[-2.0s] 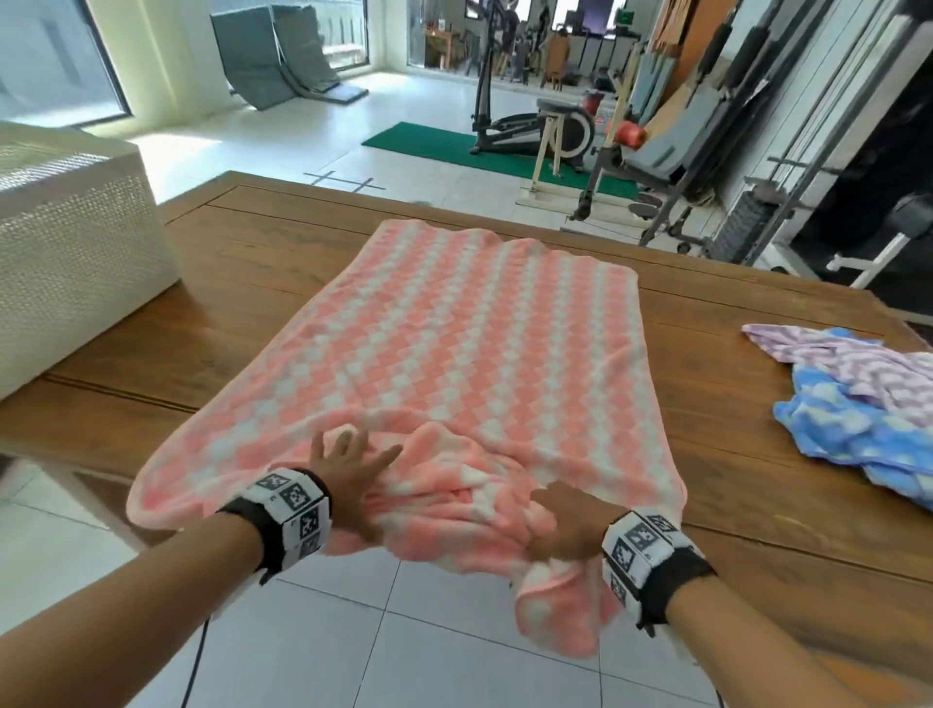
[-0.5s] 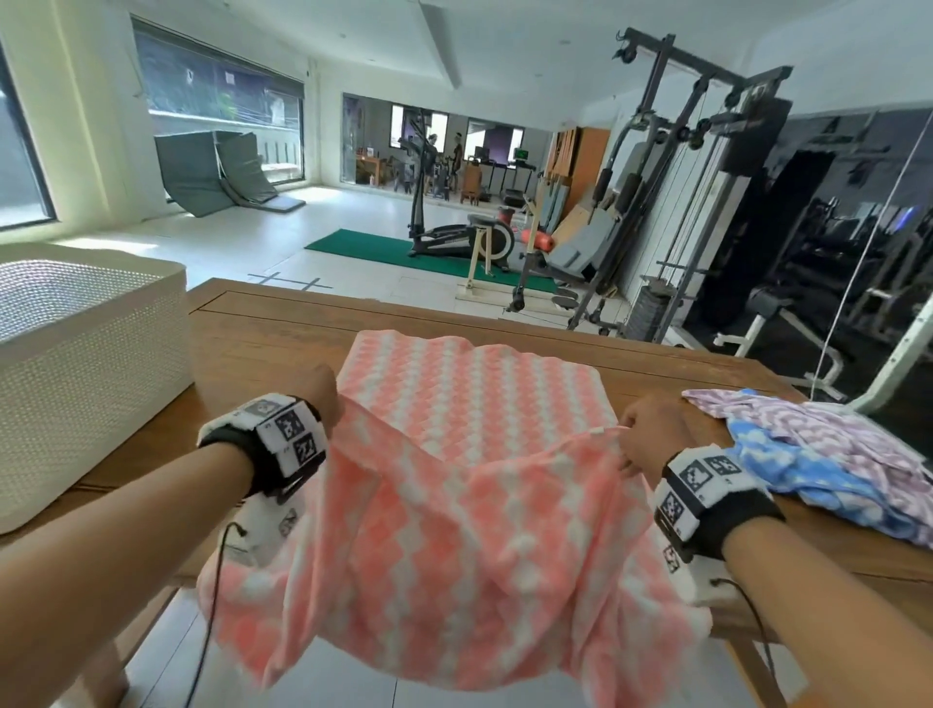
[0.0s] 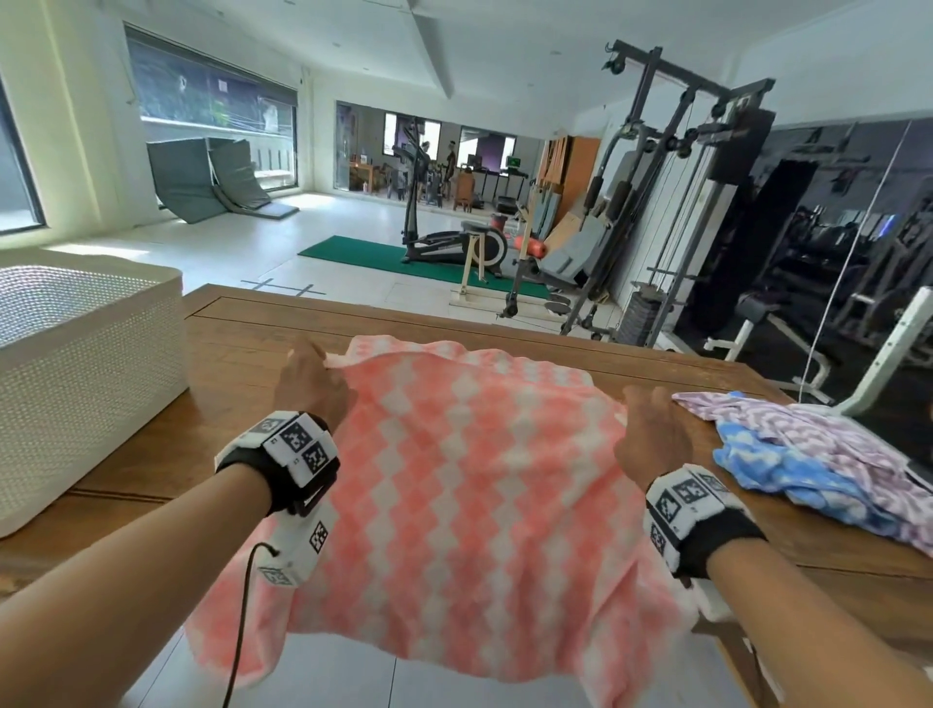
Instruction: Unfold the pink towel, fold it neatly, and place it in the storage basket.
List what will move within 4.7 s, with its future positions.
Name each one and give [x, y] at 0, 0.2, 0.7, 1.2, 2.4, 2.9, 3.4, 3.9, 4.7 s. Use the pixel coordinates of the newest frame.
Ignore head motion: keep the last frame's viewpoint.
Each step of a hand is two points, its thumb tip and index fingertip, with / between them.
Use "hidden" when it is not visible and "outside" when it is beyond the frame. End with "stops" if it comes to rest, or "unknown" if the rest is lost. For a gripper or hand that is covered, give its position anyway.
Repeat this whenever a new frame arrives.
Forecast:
pink and white checkered towel: [466, 496] [471, 491] [470, 424] [481, 379] [470, 369] [469, 384] [447, 374] [422, 359] [423, 363]
left hand: [329, 376]/[324, 361] [341, 332]/[337, 333] [318, 254]/[311, 256] [373, 288]/[385, 278] [407, 330]/[407, 309] [415, 356]/[402, 339] [358, 325]/[371, 308] [349, 321]/[365, 314] [360, 337]/[365, 318]
right hand: [637, 432]/[626, 412] [634, 404]/[628, 412] [651, 341]/[653, 344] [597, 313]/[602, 310] [553, 343]/[553, 330] [507, 356]/[506, 357] [416, 348]/[411, 343] [388, 336]/[378, 337] [391, 330]/[388, 327]

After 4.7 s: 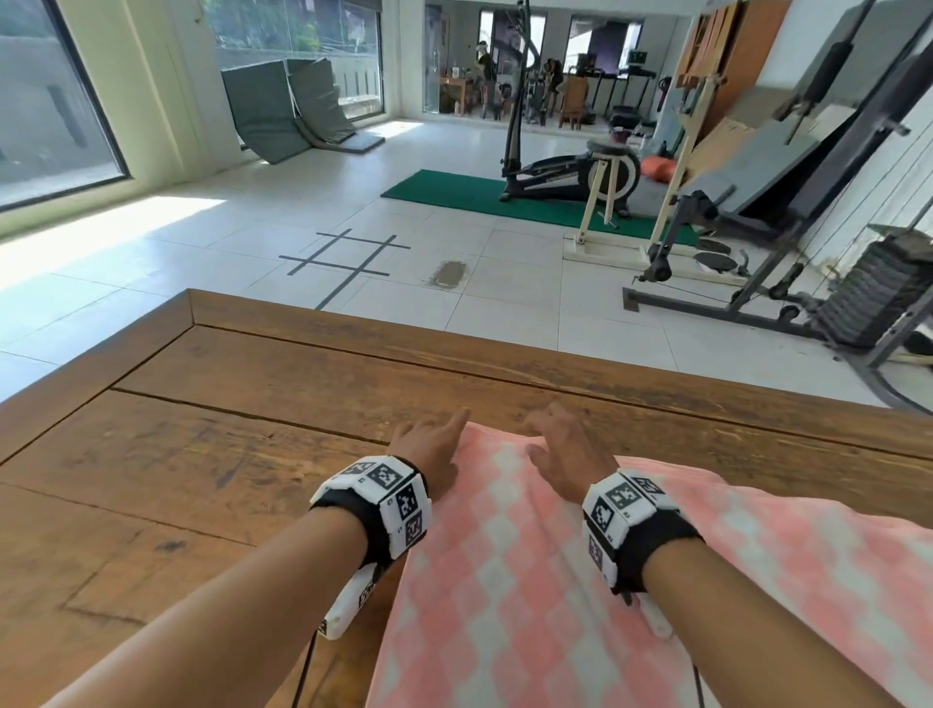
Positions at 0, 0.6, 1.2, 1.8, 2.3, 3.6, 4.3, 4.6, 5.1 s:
pink and white checkered towel: [641, 599] outside outside outside outside hidden hidden hidden hidden
left hand: [454, 463]/[466, 402] outside/[765, 635] outside outside outside unknown
right hand: [531, 443]/[522, 427] [827, 656]/[808, 598] outside outside outside unknown

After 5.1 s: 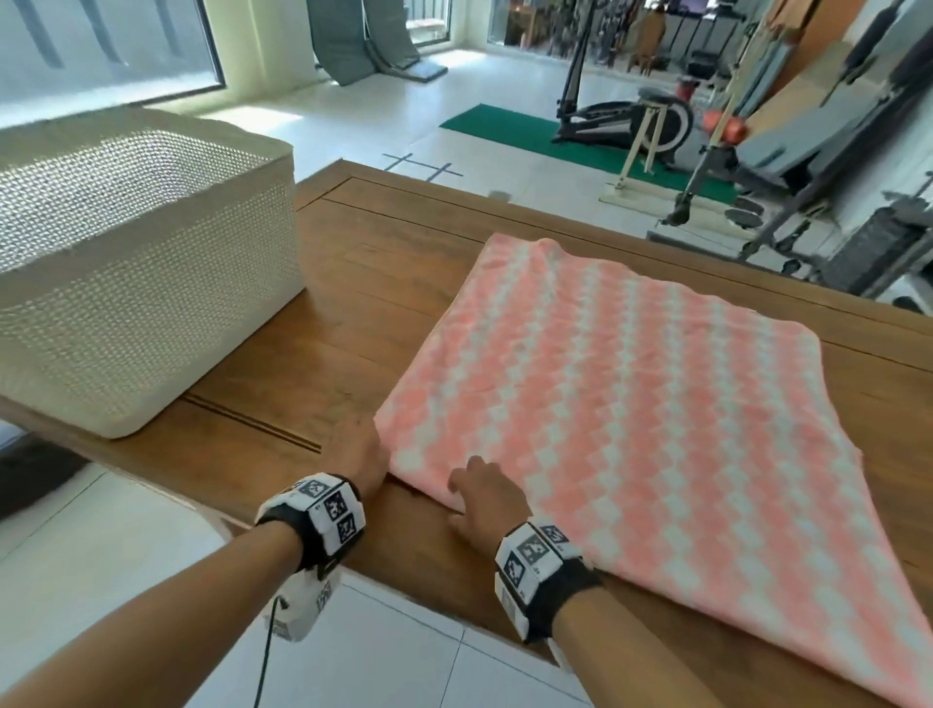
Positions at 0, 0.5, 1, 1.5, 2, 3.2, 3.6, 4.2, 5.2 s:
pink and white checkered towel: [627, 423] [604, 438] [644, 435] [676, 391] [669, 388] [618, 440] [587, 424] [602, 408] [568, 424]
left hand: [381, 443]/[374, 434] [368, 455]/[365, 452] [447, 338]/[443, 322] [655, 303]/[648, 288] [644, 405]/[633, 362] [617, 460]/[604, 409] [695, 453]/[660, 395] [698, 458]/[660, 393] [471, 396]/[472, 396]
right hand: [456, 505]/[455, 486] [407, 529]/[436, 476] [448, 369]/[460, 377] [652, 318]/[642, 352] [667, 367]/[668, 393] [659, 438]/[669, 430] [771, 386]/[780, 377] [772, 358]/[791, 348] [507, 388]/[516, 389]

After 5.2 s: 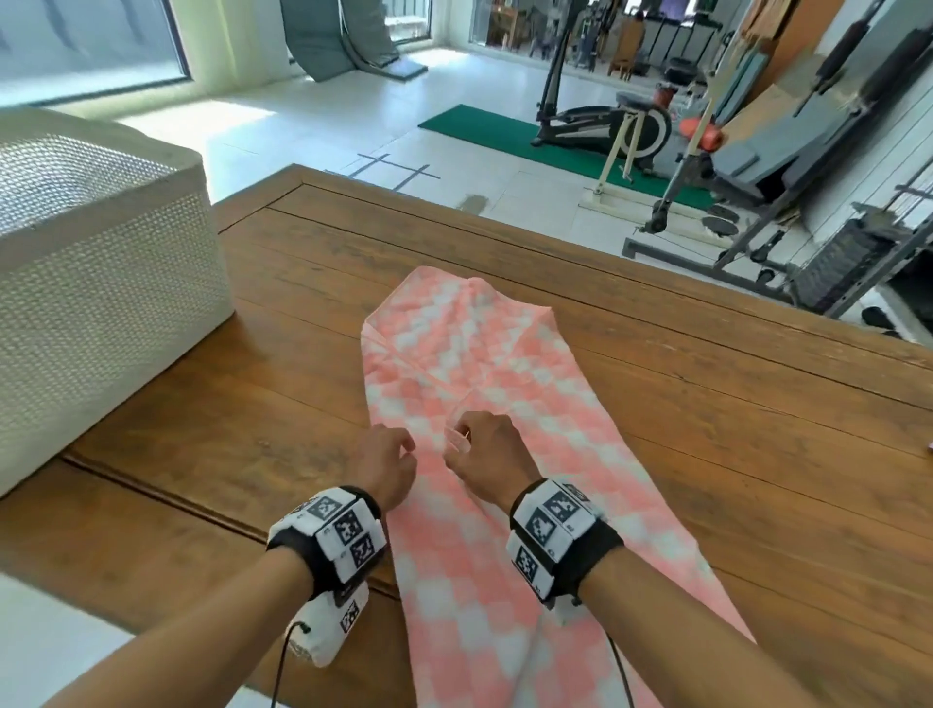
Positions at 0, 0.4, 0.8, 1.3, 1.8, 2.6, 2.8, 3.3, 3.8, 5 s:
pink and white checkered towel: [518, 489] [512, 484] [510, 490] [508, 487] [518, 477] [595, 316] [590, 292] [624, 238] [638, 189] [564, 406]
left hand: [409, 451]/[412, 448] [405, 426]/[406, 473] [395, 482]/[385, 474] [399, 479]/[388, 470] [394, 431]/[372, 414] [450, 156]/[458, 97] [449, 94]/[463, 64] [546, 38]/[554, 14] [508, 175]/[533, 134] [510, 411]/[474, 378]
right hand: [447, 448]/[458, 447] [391, 474]/[393, 463] [444, 485]/[452, 464] [564, 445]/[600, 417] [574, 409]/[586, 403] [740, 186]/[749, 166] [787, 156]/[810, 147] [832, 120]/[817, 114] [758, 238]/[767, 222] [615, 460]/[637, 461]

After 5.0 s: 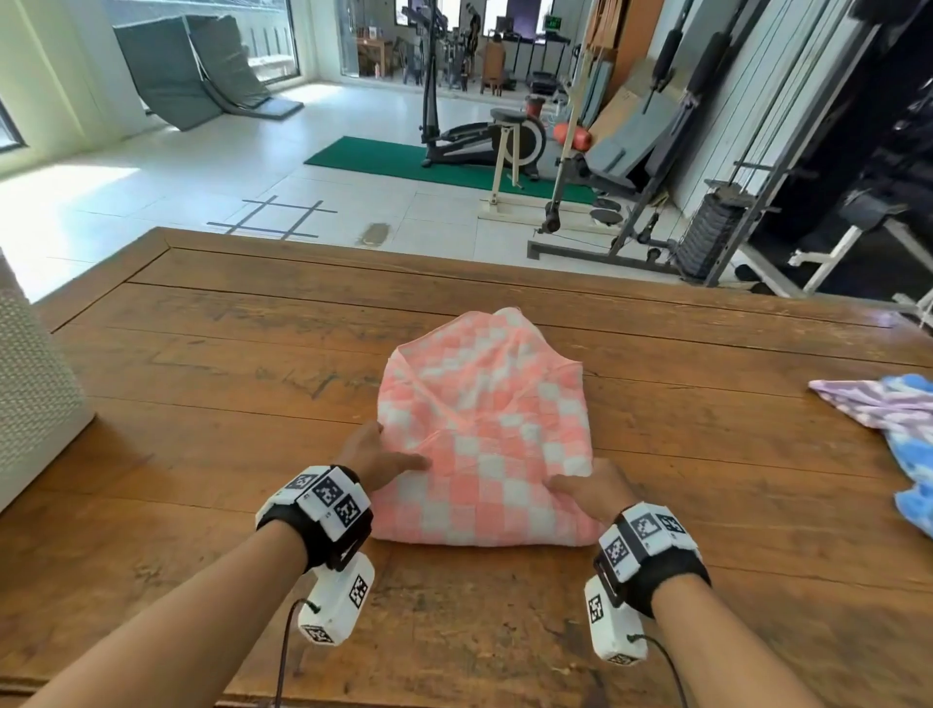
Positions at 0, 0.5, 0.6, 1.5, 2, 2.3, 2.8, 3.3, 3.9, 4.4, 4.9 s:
pink and white checkered towel: [485, 438] [489, 447] [486, 455] [474, 499] [475, 499] [481, 490] [479, 476] [481, 452] [478, 428] [476, 413] [484, 396]
left hand: [430, 459]/[388, 431] [404, 465]/[405, 436] [411, 463]/[402, 452] [388, 543]/[365, 484] [400, 633]/[434, 568] [414, 543]/[420, 528] [431, 575]/[425, 554] [424, 491]/[423, 495] [440, 461]/[438, 456] [460, 459]/[451, 432] [464, 394]/[459, 395]
right hand: [546, 480]/[569, 473] [592, 484]/[586, 468] [579, 481]/[579, 482] [591, 548]/[610, 528] [504, 576]/[506, 569] [516, 560]/[508, 549] [486, 542]/[505, 555] [484, 552]/[489, 502] [496, 459]/[504, 443] [491, 447]/[511, 460] [499, 439]/[499, 413]

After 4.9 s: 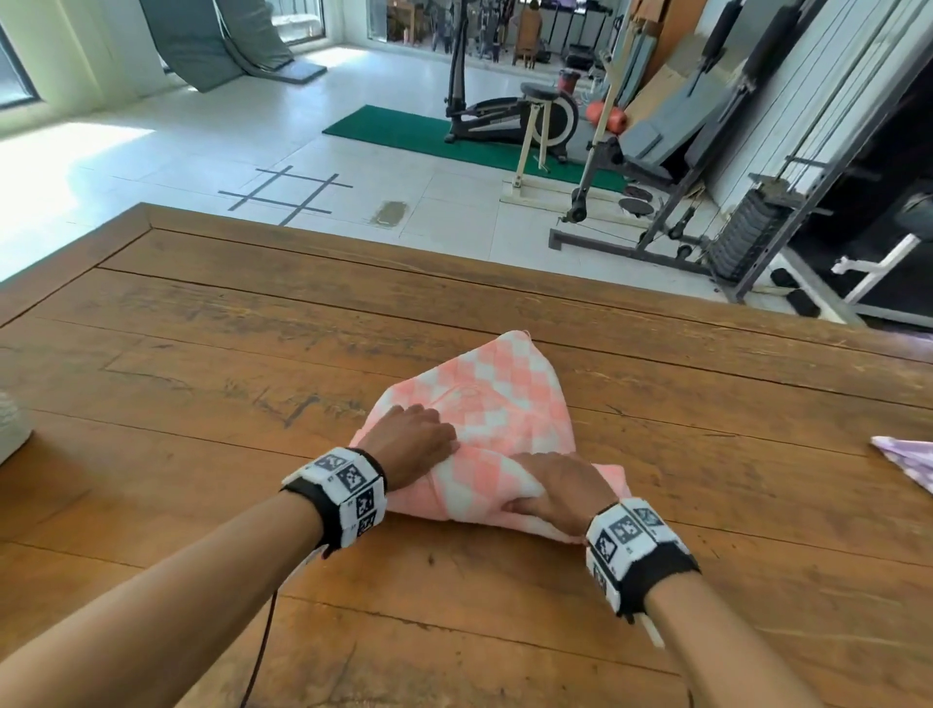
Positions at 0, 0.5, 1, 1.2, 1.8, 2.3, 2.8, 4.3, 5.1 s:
pink and white checkered towel: [484, 445] [476, 477] [479, 503] [483, 509] [479, 567] [443, 583] [402, 610] [394, 556] [394, 534]
left hand: [460, 443]/[455, 439] [475, 499]/[463, 494] [446, 552]/[470, 486] [445, 542]/[468, 495] [425, 526]/[482, 497] [467, 567]/[427, 479] [374, 633]/[439, 522] [387, 560]/[386, 532] [365, 553]/[389, 523]
right hand: [498, 504]/[501, 464] [503, 544]/[500, 462] [496, 527]/[506, 507] [493, 590]/[492, 497] [469, 600]/[495, 505] [450, 574]/[436, 580] outside/[444, 664] [414, 602]/[419, 602] [424, 537]/[439, 550]

